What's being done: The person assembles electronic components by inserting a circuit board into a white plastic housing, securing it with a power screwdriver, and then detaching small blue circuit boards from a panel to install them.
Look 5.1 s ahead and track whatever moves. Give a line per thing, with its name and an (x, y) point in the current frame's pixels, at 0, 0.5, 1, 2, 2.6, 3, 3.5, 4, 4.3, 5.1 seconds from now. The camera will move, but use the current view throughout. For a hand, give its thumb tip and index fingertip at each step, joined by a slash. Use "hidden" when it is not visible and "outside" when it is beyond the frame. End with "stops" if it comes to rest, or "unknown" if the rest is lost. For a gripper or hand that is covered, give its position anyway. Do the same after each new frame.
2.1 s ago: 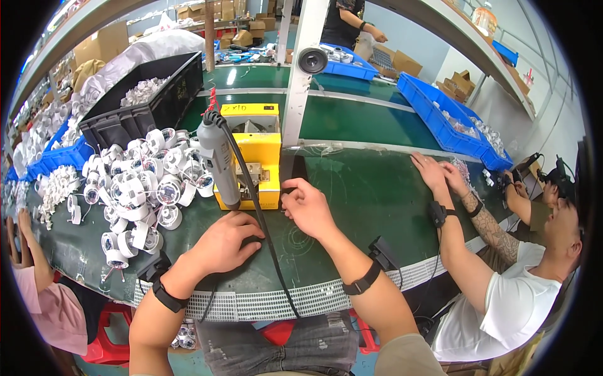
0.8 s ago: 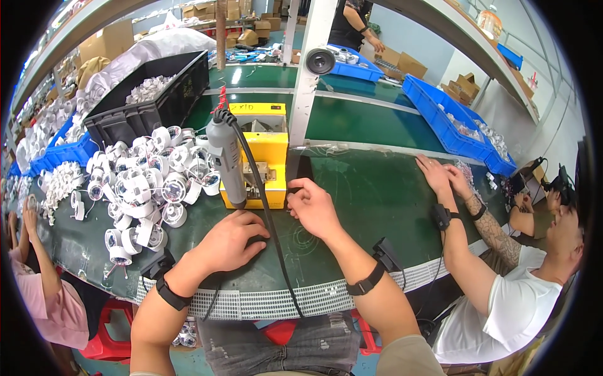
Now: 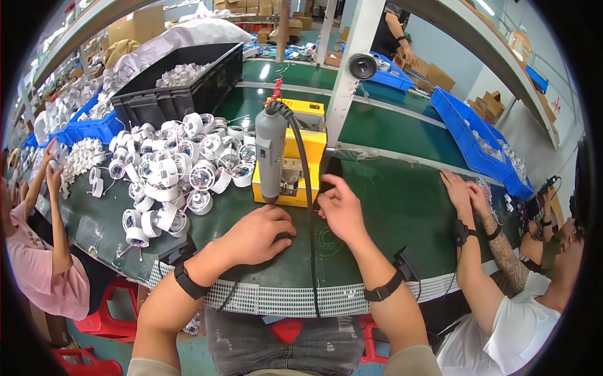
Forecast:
left hand: (285, 243)/(291, 234) (286, 244)/(291, 233) (286, 245)/(292, 234) (292, 218)/(289, 216) (295, 224)/(293, 220) (329, 229)/(333, 224) (329, 244)/(334, 236) stops
right hand: (319, 199)/(323, 180) (320, 197)/(320, 188) (319, 198)/(320, 189) (325, 186)/(326, 181) (324, 184)/(342, 171) (362, 156)/(363, 169) (335, 177)/(344, 191) (330, 181)/(340, 193) stops

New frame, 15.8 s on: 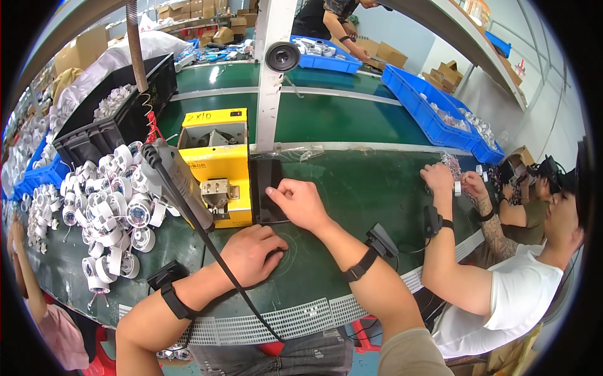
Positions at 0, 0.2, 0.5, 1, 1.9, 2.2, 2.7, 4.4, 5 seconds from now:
right hand: (271, 191)/(282, 199) (270, 191)/(282, 198) (270, 192)/(282, 199) (269, 190)/(281, 199) (272, 190)/(283, 198) (271, 191)/(283, 199) (279, 187)/(284, 175) (280, 190)/(283, 187) (278, 192)/(282, 187)

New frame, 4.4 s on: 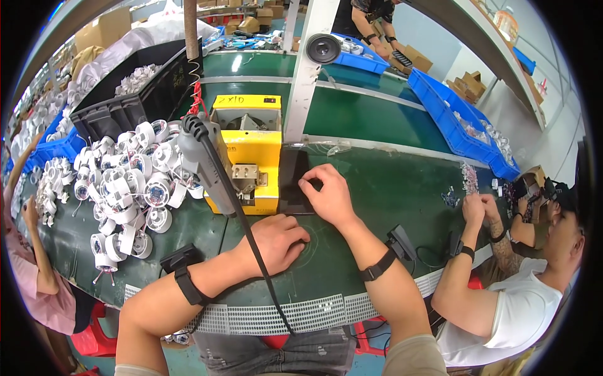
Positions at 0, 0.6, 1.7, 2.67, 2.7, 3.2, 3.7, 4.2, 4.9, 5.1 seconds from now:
large blue circuit board panel: hidden hidden hidden hidden hidden hidden (400, 51) (387, 104) (371, 107) (372, 106)
left hand: (300, 247)/(304, 240) (300, 248)/(304, 241) (301, 248)/(305, 240) (301, 247)/(306, 240) (301, 247)/(306, 240) (300, 248)/(305, 241) (299, 250)/(302, 243) (300, 261)/(303, 255) stops
right hand: (304, 182)/(308, 179) (303, 183)/(307, 179) (305, 183)/(308, 179) (304, 182)/(308, 179) (304, 183)/(308, 179) (303, 183)/(307, 179) (374, 109)/(369, 114) (406, 103)/(408, 119) (388, 104)/(390, 106) (387, 103)/(388, 103)

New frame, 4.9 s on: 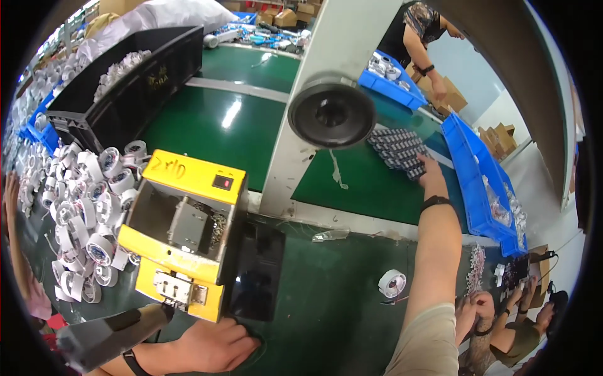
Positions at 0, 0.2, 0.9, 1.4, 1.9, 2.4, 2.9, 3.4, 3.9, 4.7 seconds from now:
large blue circuit board panel: (399, 151) (401, 154) (335, 265) (319, 304) (296, 299) stops
narrow blue circuit board strip: hidden hidden hidden hidden hidden (304, 373) (251, 344) outside outside outside
left hand: (249, 348)/(254, 346) (254, 346)/(257, 342) (270, 345)/(274, 337) (268, 354)/(273, 343) (266, 364)/(283, 345) (245, 350)/(234, 309) (249, 346)/(270, 329) (254, 360)/(260, 366) outside (256, 372)/(260, 369)
right hand: (420, 153)/(421, 155) (420, 154)/(420, 153) (373, 268)/(370, 253) (365, 273)/(366, 263) (310, 354)/(309, 340) (327, 358)/(315, 354) (252, 350)/(251, 339) (277, 349)/(279, 340) (239, 365)/(257, 365) (288, 337)/(277, 342)

